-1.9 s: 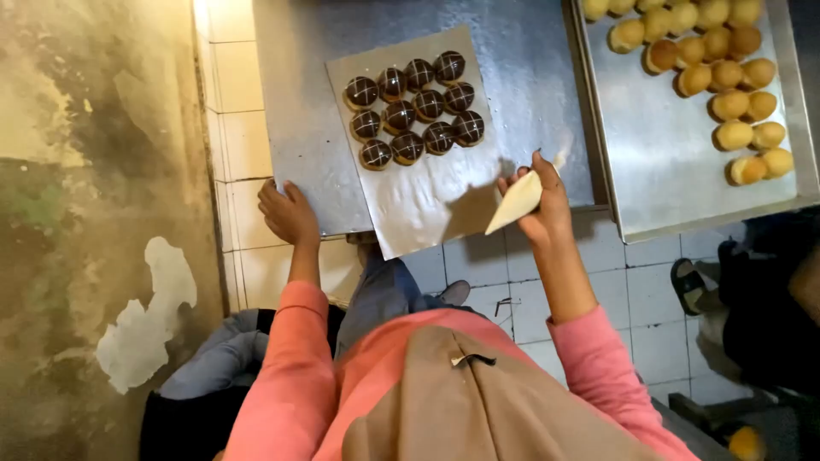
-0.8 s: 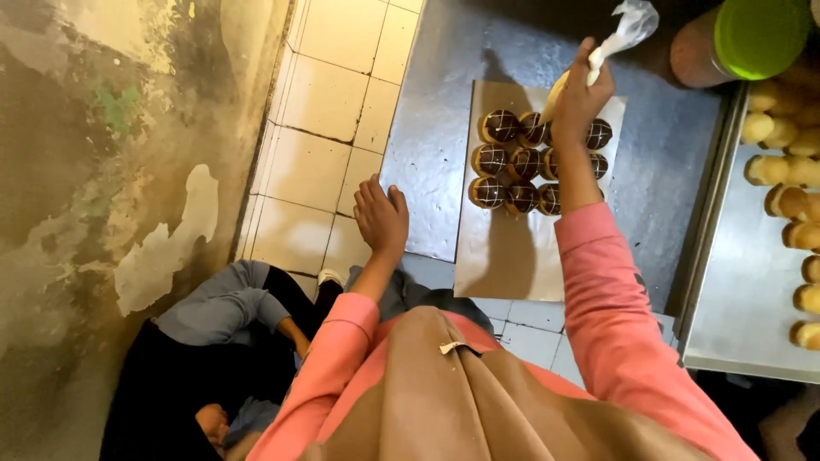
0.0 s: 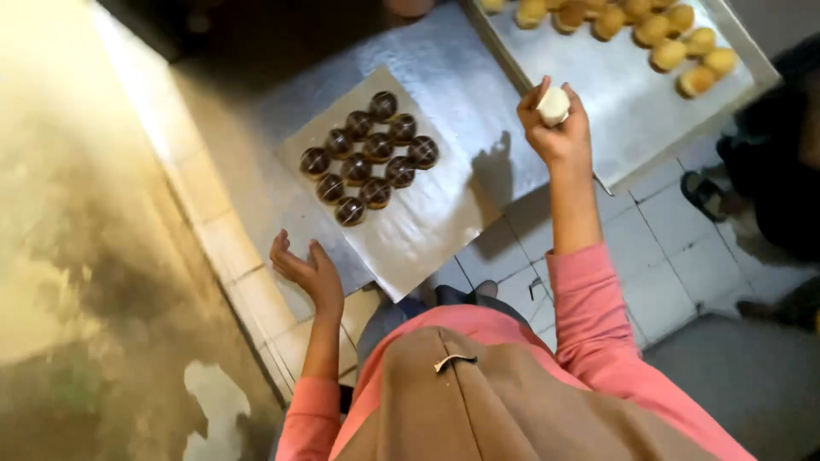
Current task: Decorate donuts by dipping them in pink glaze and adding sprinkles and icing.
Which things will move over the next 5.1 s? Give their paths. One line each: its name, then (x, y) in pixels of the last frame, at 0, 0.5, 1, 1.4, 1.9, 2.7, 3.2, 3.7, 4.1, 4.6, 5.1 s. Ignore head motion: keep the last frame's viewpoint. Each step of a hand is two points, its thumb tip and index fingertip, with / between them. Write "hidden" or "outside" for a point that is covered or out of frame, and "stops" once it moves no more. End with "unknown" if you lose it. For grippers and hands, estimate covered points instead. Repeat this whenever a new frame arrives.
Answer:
cream icing piping bag: (553, 105) outside outside outside outside outside outside outside hidden hidden hidden
saucepan of pink glaze: hidden outside outside outside outside outside outside outside outside (531, 180) (469, 140)
metal spoon: hidden hidden outside outside outside hidden hidden hidden hidden (557, 143) (449, 49)
small round donut: (609, 22) (609, 22) (609, 22) (609, 22) (609, 22) (609, 22) (609, 22) (609, 22) (609, 22) (609, 22) (556, 71)
left hand: (314, 245)/(282, 234) (656, 348)/(684, 322) outside outside outside outside outside outside (771, 406)/(758, 392) (532, 267)/(523, 260) (494, 221)/(488, 217)
right hand: (567, 81)/(550, 84) outside outside outside outside outside outside outside outside (581, 131)/(584, 110) (555, 58)/(559, 46)

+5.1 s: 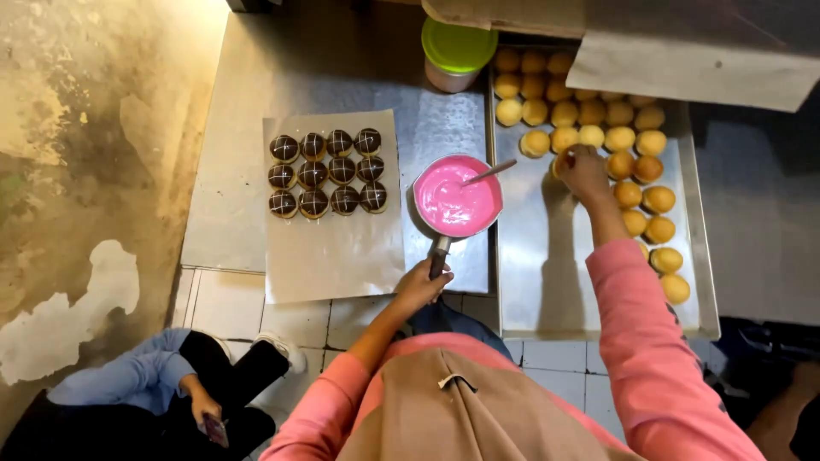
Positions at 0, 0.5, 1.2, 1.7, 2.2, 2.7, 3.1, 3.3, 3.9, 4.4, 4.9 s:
saucepan of pink glaze: (457, 196) (441, 149) (445, 131) stops
small round donut: (562, 166) (537, 182) (534, 204) (453, 144) (447, 146) (483, 131) (477, 128) (446, 132) (379, 165) (443, 203) (443, 203)
left hand: (451, 276)/(448, 270) (416, 231)/(415, 229) (314, 219)/(310, 207) (247, 255)/(230, 245) (245, 261)/(231, 253) (250, 259)/(240, 252) (252, 256)/(243, 247) (252, 254)/(243, 245) (269, 245)/(265, 238) (266, 256)/(264, 251) unknown
right hand: (562, 158)/(569, 149) (541, 181)/(550, 158) (526, 207)/(536, 186) (437, 149)/(442, 128) (429, 151)/(437, 135) (483, 133)/(482, 125) (471, 136)/(466, 127) (448, 143)/(442, 136) (394, 175)/(397, 174) (405, 191)/(403, 186) (593, 333)/(588, 326)

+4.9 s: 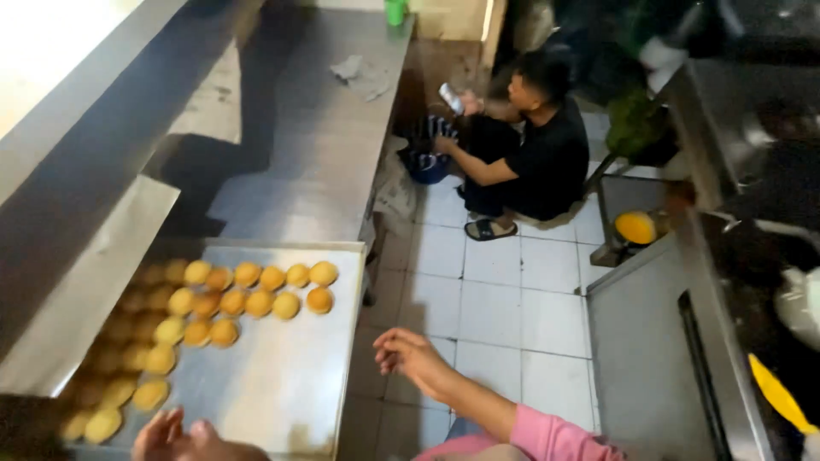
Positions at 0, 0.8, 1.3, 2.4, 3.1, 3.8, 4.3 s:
small round donut: (259, 303) (259, 303) (259, 303) (259, 303) (337, 215) (268, 335) (275, 376)
right hand: (389, 342)/(382, 345) (533, 74)/(528, 75) unknown

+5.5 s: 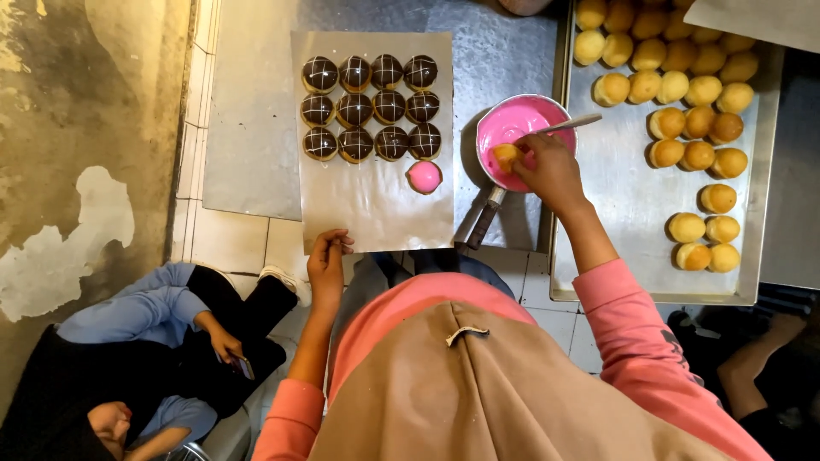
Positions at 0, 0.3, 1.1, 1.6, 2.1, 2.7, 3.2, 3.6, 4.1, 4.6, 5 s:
small round donut: (506, 158) (520, 143) (574, 126) (633, 132) (723, 225) (732, 316) outside outside outside outside outside
left hand: (336, 240)/(345, 233) (334, 239)/(343, 233) (374, 219)/(383, 211) (386, 220)/(396, 214) (408, 210)/(419, 205) (440, 212)/(451, 211) (545, 291)/(553, 295) (598, 376)/(606, 384) (612, 388)/(625, 396) (622, 392)/(636, 402) (621, 392)/(634, 401)
right hand: (515, 163)/(518, 145) (525, 147)/(530, 132) (571, 142)/(566, 128) (616, 152)/(610, 135) (696, 236)/(697, 221) (700, 320)/(704, 309) outside outside outside outside outside

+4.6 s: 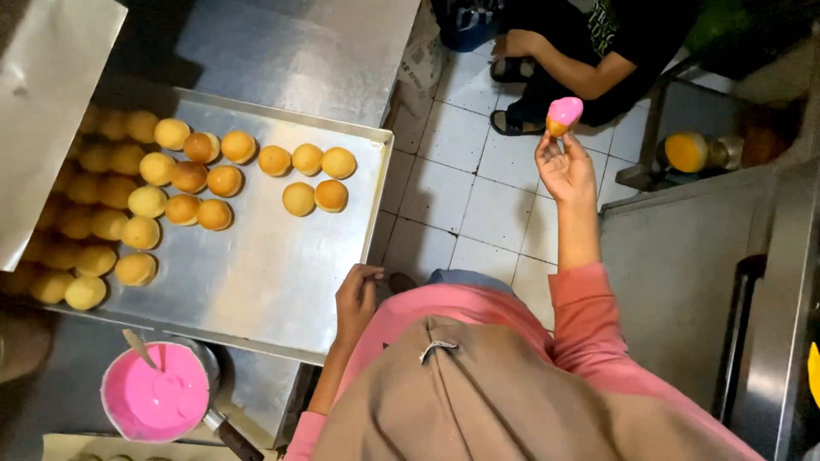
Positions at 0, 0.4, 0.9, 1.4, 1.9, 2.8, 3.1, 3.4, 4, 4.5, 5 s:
small round donut: (564, 115) (548, 111) (550, 109) (548, 117) (539, 117) (703, 80) (699, 84) (605, 75) (258, 191) (245, 233) (243, 238)
left hand: (369, 280)/(379, 271) (369, 281)/(378, 272) (370, 281)/(379, 273) (370, 282)/(378, 274) (372, 284)/(380, 276) (370, 291)/(380, 284) (371, 288)/(381, 280) (366, 292)/(375, 283) (274, 374)/(272, 366) (259, 406)/(259, 396) (265, 403)/(265, 393)
right hand: (568, 131)/(560, 125) (554, 128)/(549, 121) (555, 126)/(548, 121) (551, 131)/(546, 128) (549, 131)/(542, 121) (695, 107)/(705, 102) (691, 106)/(700, 102) (612, 95)/(624, 82) (280, 180)/(270, 174) (262, 228)/(247, 222) (255, 239)/(235, 233)

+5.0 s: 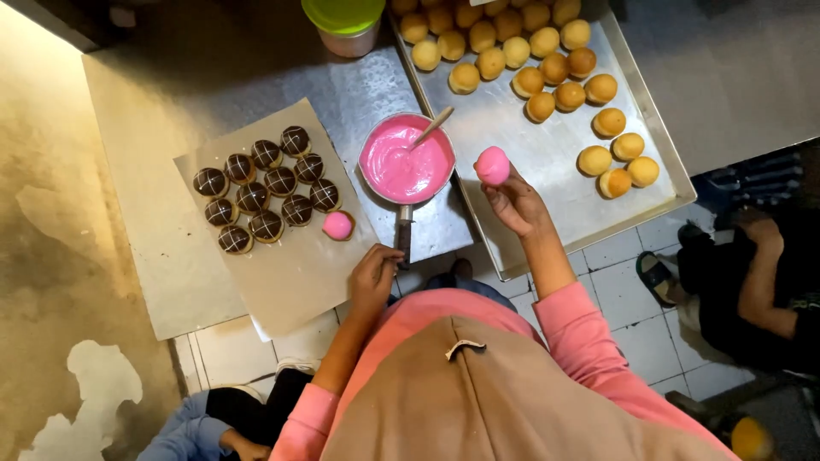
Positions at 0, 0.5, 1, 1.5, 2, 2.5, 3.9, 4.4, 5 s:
metal spoon: (430, 129) (430, 129) (398, 155) (370, 178) (345, 200) (344, 206) (333, 198) (337, 203) (339, 204)
small round donut: (493, 166) (476, 171) (484, 178) (440, 175) (413, 175) (392, 174) (384, 179) (389, 176) (390, 171)
left hand: (389, 260)/(399, 256) (397, 225)/(401, 215) (444, 144)/(440, 136) (357, 194)/(360, 184) (351, 215)/(345, 216) (361, 216)/(350, 218) (347, 209)/(338, 219) (352, 208)/(345, 217) (361, 219)/(352, 225)
right hand: (500, 175)/(491, 158) (487, 187)/(476, 165) (496, 194)/(491, 173) (450, 189)/(447, 170) (410, 186)/(417, 166) (387, 183)/(401, 167) (391, 188)/(390, 177) (393, 185)/(396, 178) (400, 167)/(403, 162)

